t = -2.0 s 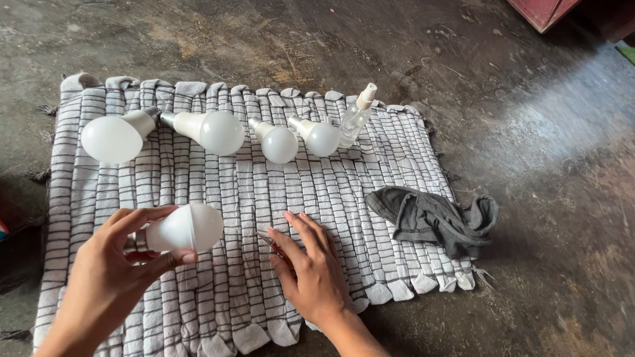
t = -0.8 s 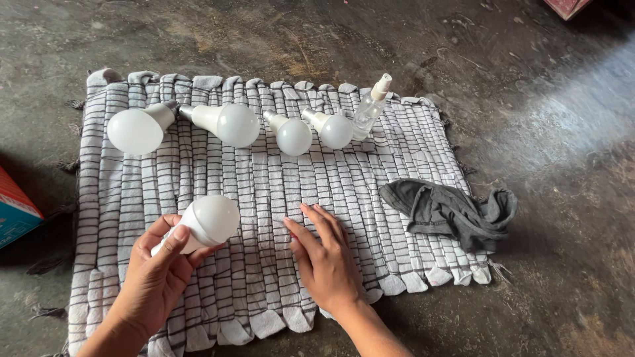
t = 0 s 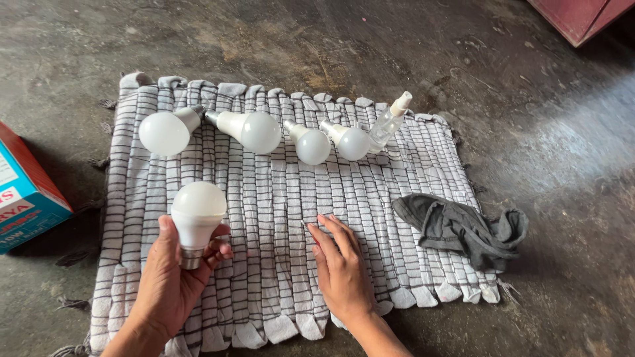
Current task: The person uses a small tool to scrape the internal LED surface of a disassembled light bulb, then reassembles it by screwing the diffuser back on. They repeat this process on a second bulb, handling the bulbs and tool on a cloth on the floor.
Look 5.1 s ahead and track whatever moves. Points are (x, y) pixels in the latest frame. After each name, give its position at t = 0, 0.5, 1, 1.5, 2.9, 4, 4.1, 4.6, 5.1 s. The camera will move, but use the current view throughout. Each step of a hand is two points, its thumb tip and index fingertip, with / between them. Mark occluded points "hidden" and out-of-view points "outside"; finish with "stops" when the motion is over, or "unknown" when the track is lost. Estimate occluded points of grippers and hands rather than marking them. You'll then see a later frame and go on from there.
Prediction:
white LED bulb body: (195, 231) (221, 241) (224, 255) (215, 228) (256, 201) (193, 157) (186, 153) (204, 102) (258, 166)
frosted dome diffuser: (199, 200) (241, 231) (223, 217) (203, 203) (289, 212) (220, 180) (216, 178) (244, 150) (323, 167)
left hand: (164, 212)/(210, 212) (240, 260)/(234, 221) (248, 265)/(247, 247) (217, 236)/(222, 212) (252, 212)/(226, 182) (175, 118)/(203, 151) (170, 108)/(198, 136) (187, 47)/(226, 102) (242, 201)/(249, 133)
right hand: (316, 247)/(313, 227) (293, 227)/(294, 196) (208, 230)/(198, 220) (268, 224)/(274, 191) (422, 245)/(407, 237) (307, 235)/(294, 230) (313, 218)/(308, 215) (316, 115)/(262, 150) (378, 174)/(323, 113)

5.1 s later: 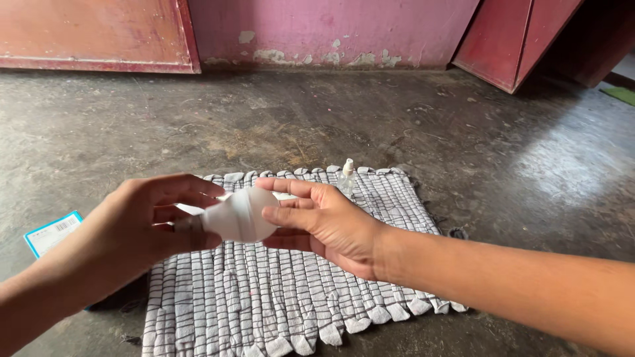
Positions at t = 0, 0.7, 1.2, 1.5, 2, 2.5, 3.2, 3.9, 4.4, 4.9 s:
white LED bulb body: (220, 219) (242, 231) (228, 240) (221, 244) (215, 261) (227, 265) (221, 254) (239, 266) (242, 272) (258, 263)
frosted dome diffuser: (258, 214) (253, 229) (239, 245) (232, 247) (239, 258) (258, 250) (254, 238) (306, 250) (322, 257) (351, 265)
small red and orange screwdriver: hidden hidden (329, 245) (327, 249) (283, 219) (277, 233) (274, 224) (311, 238) (321, 243) (337, 247)
left hand: (215, 240)/(220, 204) (267, 254)/(253, 228) (246, 264)/(235, 233) (237, 269)/(229, 231) (232, 295)/(234, 235) (250, 296)/(232, 257) (242, 279)/(229, 245) (257, 284)/(251, 254) (260, 289)/(252, 263) (275, 287)/(267, 251)
right hand: (268, 210)/(255, 186) (258, 238)/(244, 197) (337, 271)/(318, 244) (336, 256)/(316, 239) (262, 246)/(268, 237) (252, 257)/(252, 236) (258, 243)/(250, 224) (308, 269)/(303, 238) (329, 273)/(310, 231) (355, 277)/(338, 235)

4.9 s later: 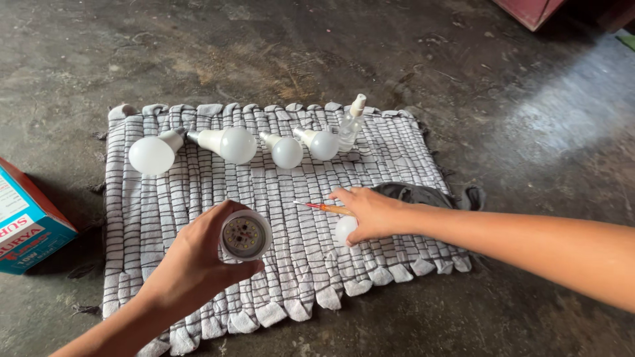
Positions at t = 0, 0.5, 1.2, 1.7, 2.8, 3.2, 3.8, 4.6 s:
white LED bulb body: (244, 236) (276, 237) (265, 247) (259, 251) (253, 229) (235, 153) (226, 226) (217, 232)
frosted dome diffuser: (347, 230) (351, 246) (286, 216) (267, 234) (268, 220) (254, 144) (243, 216) (231, 226)
small red and orange screwdriver: (329, 208) (336, 223) hidden hidden hidden (351, 237) (351, 237) hidden
left hand: (266, 267)/(254, 220) (290, 260)/(279, 220) (275, 264)/(273, 219) (271, 266)/(265, 212) (271, 250)/(261, 217) (250, 184)/(224, 128) (251, 235)/(242, 209) (247, 238)/(244, 217)
right hand: (351, 244)/(333, 196) (347, 269)/(344, 206) (286, 244)/(264, 204) (269, 263)/(244, 229) (266, 240)/(251, 208) (263, 169)/(232, 125) (245, 237)/(226, 202) (234, 242)/(201, 215)

